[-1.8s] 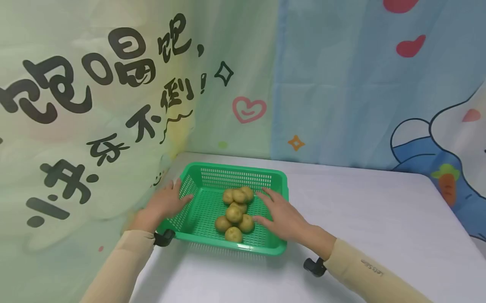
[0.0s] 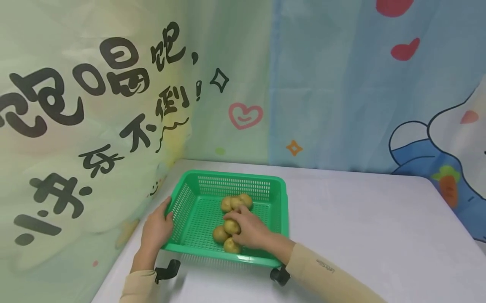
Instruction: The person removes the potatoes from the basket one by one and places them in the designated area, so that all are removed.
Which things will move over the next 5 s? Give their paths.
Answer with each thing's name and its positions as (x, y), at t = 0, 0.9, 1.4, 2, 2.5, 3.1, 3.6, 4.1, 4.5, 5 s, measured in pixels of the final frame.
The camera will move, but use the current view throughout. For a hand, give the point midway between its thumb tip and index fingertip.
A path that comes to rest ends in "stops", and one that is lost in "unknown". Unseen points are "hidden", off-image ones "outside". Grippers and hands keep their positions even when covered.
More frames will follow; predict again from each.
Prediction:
round yellow potato: (232, 226) (265, 207) (295, 205) (306, 216) (304, 216) stops
right hand: (236, 225) (265, 204) (295, 203) (308, 212) (306, 212) (304, 213) (311, 208) (287, 194) (263, 193) (247, 192)

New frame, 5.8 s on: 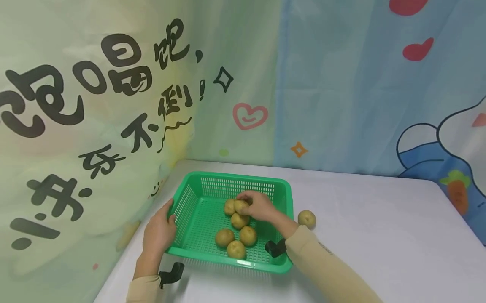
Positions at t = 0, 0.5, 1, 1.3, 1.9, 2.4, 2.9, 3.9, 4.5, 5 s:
oblong yellow potato: (241, 206) (242, 207) (242, 207) (242, 207) (242, 200) (261, 199) (290, 202) (335, 229) (332, 223) (332, 223)
right hand: (244, 202) (246, 205) (245, 205) (245, 207) (244, 198) (261, 196) (291, 198) (333, 224) (332, 219) (331, 218)

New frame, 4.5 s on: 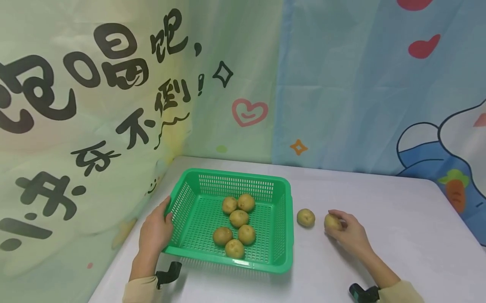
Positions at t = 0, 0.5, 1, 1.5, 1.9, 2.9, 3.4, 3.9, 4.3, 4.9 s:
right hand: (331, 218) (330, 218) (335, 219) (318, 211) (291, 212) (250, 197) (247, 207) (250, 222) (247, 229) (252, 237)

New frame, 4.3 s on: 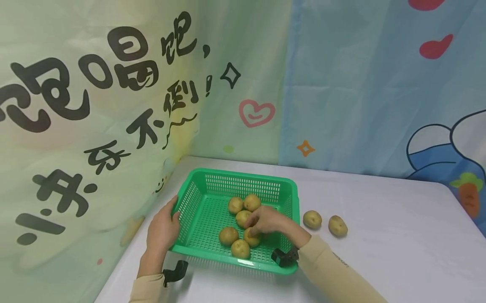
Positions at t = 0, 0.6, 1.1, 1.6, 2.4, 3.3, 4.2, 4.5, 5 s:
oval yellow potato: (252, 237) (254, 237) (252, 228) (249, 217) (283, 216) (340, 242) (365, 237) (365, 232) (366, 232)
right hand: (253, 229) (258, 238) (255, 227) (252, 216) (284, 213) (342, 233) (367, 230) (368, 226) (369, 227)

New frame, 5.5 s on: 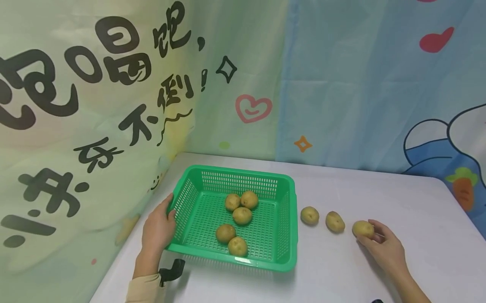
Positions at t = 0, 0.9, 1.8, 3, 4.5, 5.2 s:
round yellow potato: (238, 247) (238, 247) (238, 247) (238, 247) (244, 239) (244, 231)
right hand: (367, 225) (330, 224) (253, 227) (241, 245) (244, 238) (244, 229)

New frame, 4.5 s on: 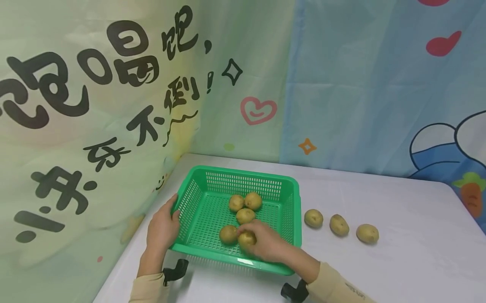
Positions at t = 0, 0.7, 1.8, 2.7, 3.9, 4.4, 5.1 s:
round yellow potato: (247, 240) (247, 232) (263, 224) (300, 229) (315, 251) (314, 251) (313, 247)
right hand: (248, 239) (247, 230) (263, 221) (301, 223) (315, 245) (314, 244) (313, 241)

